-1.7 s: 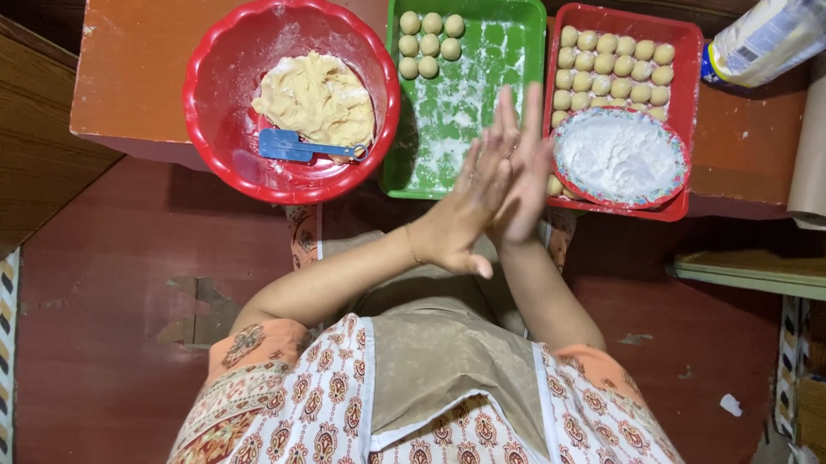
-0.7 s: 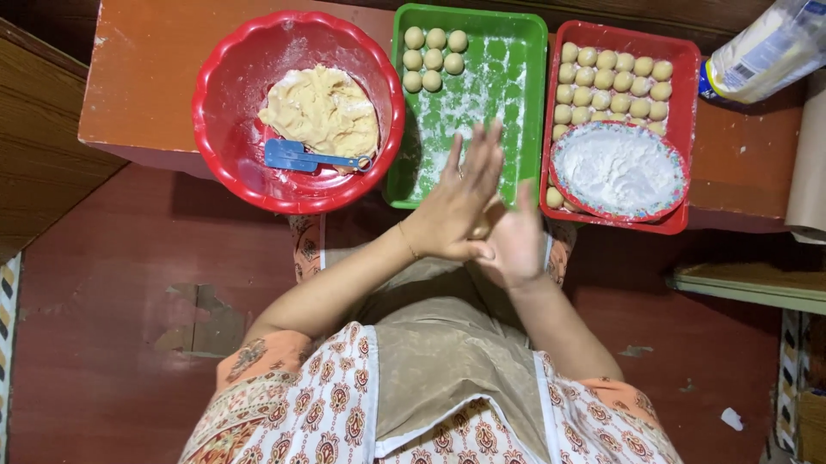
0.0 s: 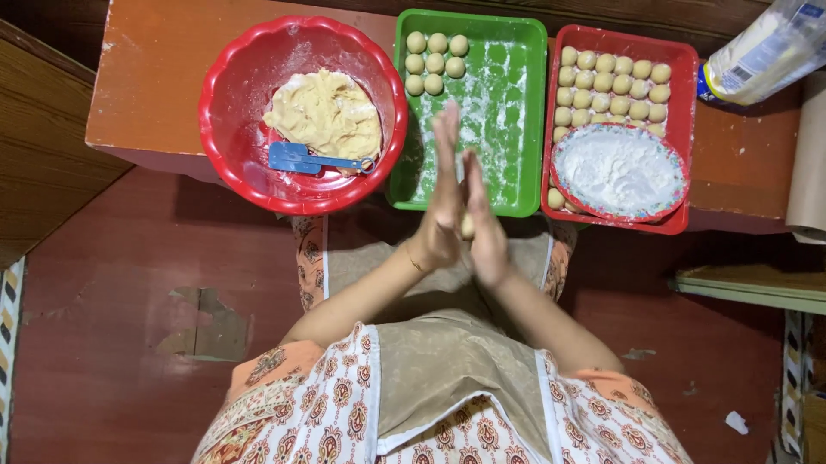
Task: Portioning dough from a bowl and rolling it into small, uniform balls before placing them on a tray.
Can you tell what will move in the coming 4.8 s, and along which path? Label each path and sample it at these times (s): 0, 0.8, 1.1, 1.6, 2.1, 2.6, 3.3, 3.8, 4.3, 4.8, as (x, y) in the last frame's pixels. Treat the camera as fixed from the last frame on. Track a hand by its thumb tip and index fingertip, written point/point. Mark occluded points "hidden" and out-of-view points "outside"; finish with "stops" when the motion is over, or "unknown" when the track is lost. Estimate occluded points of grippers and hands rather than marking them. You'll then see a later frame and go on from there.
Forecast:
small round dough ball: (467, 226) (473, 220) (481, 215) (454, 214) (445, 207) (449, 204) (453, 210) (467, 174) (468, 96) (456, 92)
left hand: (439, 219)/(435, 116) (422, 173)/(470, 115) (422, 164)/(490, 135) (436, 157)/(485, 140) (398, 151)/(467, 127) (403, 147)/(473, 131) (411, 151)/(474, 146) (400, 155)/(448, 148) (317, 151)/(349, 136) (334, 151)/(369, 137)
right hand: (475, 194)/(471, 153) (481, 217)/(511, 140) (439, 229)/(507, 134) (443, 237)/(469, 163) (482, 211)/(485, 196) (450, 224)/(460, 191) (455, 223)/(451, 193) (462, 188)/(465, 160) (462, 100)/(472, 83) (449, 96)/(461, 76)

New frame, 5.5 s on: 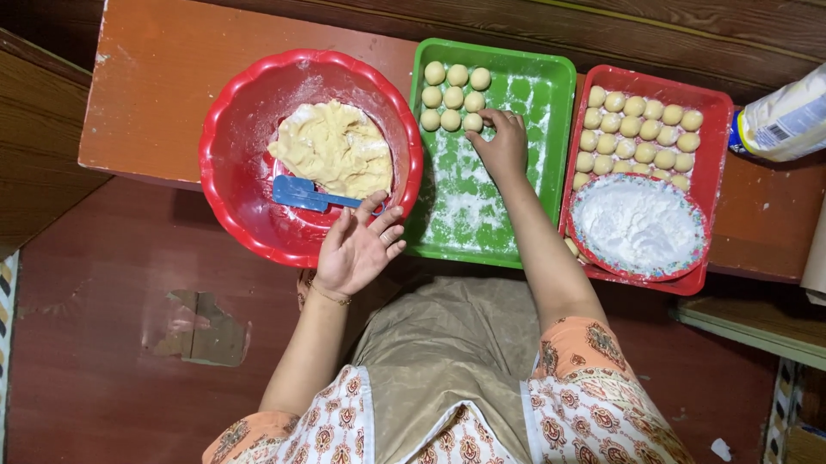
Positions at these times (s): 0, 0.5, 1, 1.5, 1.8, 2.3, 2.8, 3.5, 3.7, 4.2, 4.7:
blue spatula: (314, 196) (314, 196) (314, 196) (305, 199) (316, 137) (324, 114) (326, 113) (319, 130) (314, 137) (310, 154) (363, 186)
left hand: (346, 210)/(383, 194) (312, 206)/(375, 187) (343, 200)/(336, 199) (325, 219)/(327, 232) (342, 208)/(321, 216) (362, 187)/(361, 183) (372, 186)/(367, 200) (349, 207)/(349, 212) (364, 226)/(343, 206) (354, 202)/(359, 200) (350, 186)/(343, 184)
right hand: (467, 136)/(480, 115) (514, 111)/(540, 85) (388, 151)/(374, 144) (326, 211)/(343, 203) (354, 163)/(357, 154) (362, 154)/(362, 146) (360, 160)/(359, 152) (358, 162)/(356, 146) (350, 162)/(353, 144) (352, 169)/(348, 161) (388, 208)/(389, 198)

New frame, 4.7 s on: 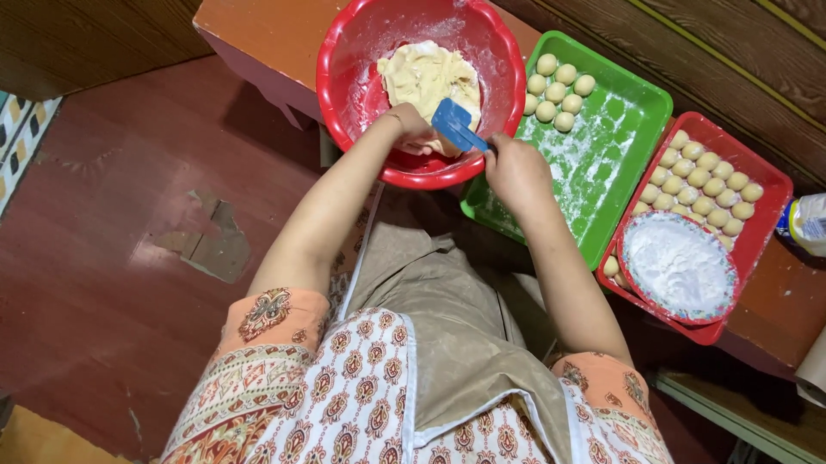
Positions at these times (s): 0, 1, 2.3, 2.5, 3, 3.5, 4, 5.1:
blue spatula: (462, 131) (439, 131) (403, 125) stops
small piece of dough: hidden (418, 134) (516, 165) (546, 204) (559, 216) (563, 202) (559, 208) (564, 211)
left hand: (439, 133)/(429, 130) (420, 127)/(419, 128) (512, 169)/(516, 153) (539, 214)/(548, 197) (568, 226)/(559, 189) (557, 207)/(551, 181) (554, 214)/(554, 195) (563, 215)/(564, 180)
right hand: (484, 156)/(486, 148) (454, 157)/(452, 151) (512, 183)/(517, 181) (567, 210)/(555, 199) (561, 220)/(571, 206) (575, 226)/(581, 200) (557, 219)/(574, 203) (566, 216)/(576, 205)

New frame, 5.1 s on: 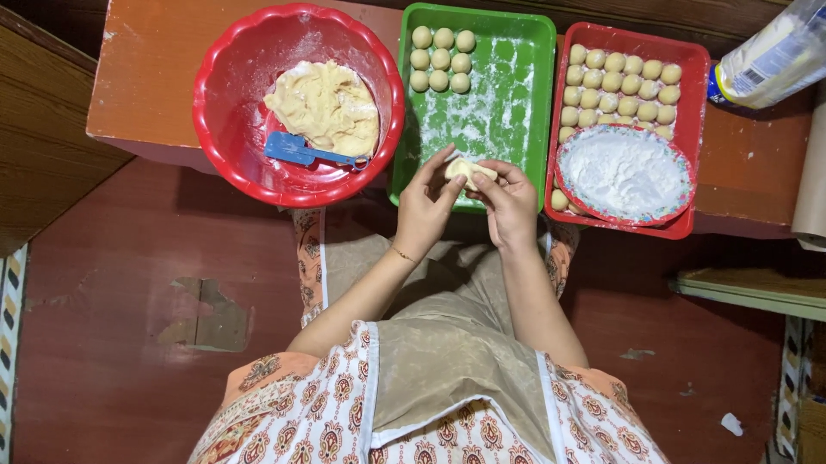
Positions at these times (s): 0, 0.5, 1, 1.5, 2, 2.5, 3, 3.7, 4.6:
small piece of dough: (469, 173) (465, 183) (461, 182) (481, 195) (473, 178) (481, 178) (489, 178) (478, 181) (474, 183)
left hand: (461, 178)/(449, 145) (468, 189)/(464, 177) (463, 189)/(460, 169) (471, 177)/(490, 177) (470, 156)/(487, 140) (453, 152)/(468, 125) (484, 168)/(497, 133) (480, 179)/(481, 159) (474, 190)/(458, 127)
right hand: (477, 176)/(484, 161) (467, 185)/(472, 167) (463, 180)/(471, 165) (461, 170)/(476, 132) (489, 147)/(495, 106) (452, 191)/(453, 143) (511, 138)/(538, 87) (541, 138)/(527, 118) (481, 180)/(484, 156)

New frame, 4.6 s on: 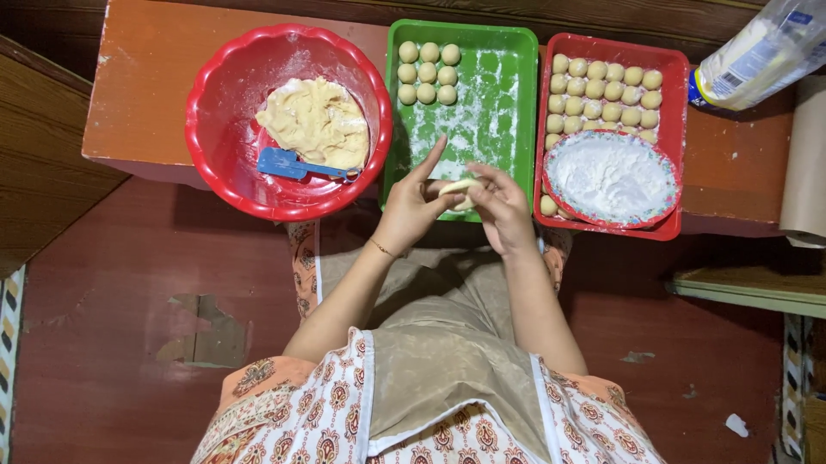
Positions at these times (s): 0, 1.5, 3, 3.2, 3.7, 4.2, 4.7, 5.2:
left hand: (461, 199)/(443, 139) (456, 196)/(453, 169) (459, 189)/(446, 153) (452, 186)/(449, 172) (455, 185)/(454, 172) (453, 186)/(453, 176) (450, 186)/(449, 177) (453, 194)/(450, 166)

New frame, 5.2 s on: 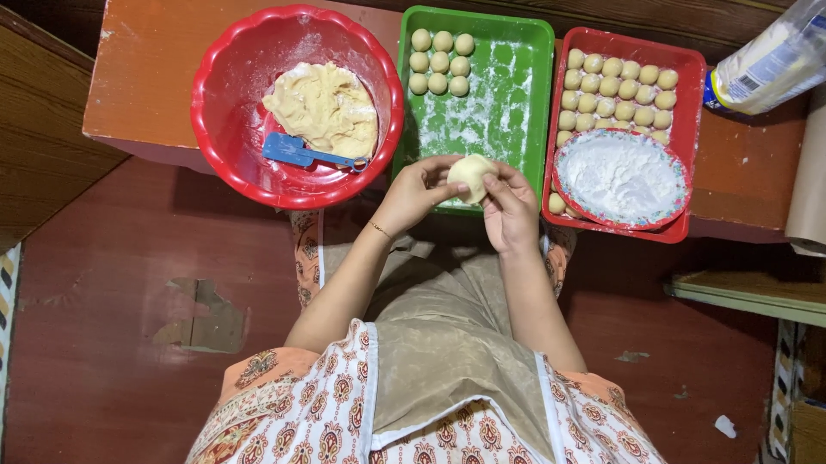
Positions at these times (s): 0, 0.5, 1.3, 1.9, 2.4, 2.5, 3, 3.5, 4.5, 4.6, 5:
small piece of dough: (471, 178) (459, 187) (466, 180) (457, 184) (466, 182) (468, 181) (451, 174) (466, 178) (461, 178) (465, 180) (453, 168)
left hand: (466, 188)/(464, 159) (461, 179)/(457, 154) (458, 178)/(459, 164) (443, 154)/(461, 162) (456, 173)/(463, 169) (456, 171)/(465, 168) (454, 171)/(451, 153) (463, 184)/(457, 159) (464, 182)/(435, 144) (468, 184)/(434, 143) (458, 177)/(437, 145)
right hand: (488, 178)/(493, 162) (470, 185)/(475, 161) (475, 179)/(480, 162) (475, 176)/(476, 166) (489, 160)/(492, 157) (486, 157)/(497, 146) (479, 185)/(490, 162) (502, 166)/(505, 170) (483, 183)/(489, 177) (491, 179)/(498, 174) (471, 190)/(460, 172)

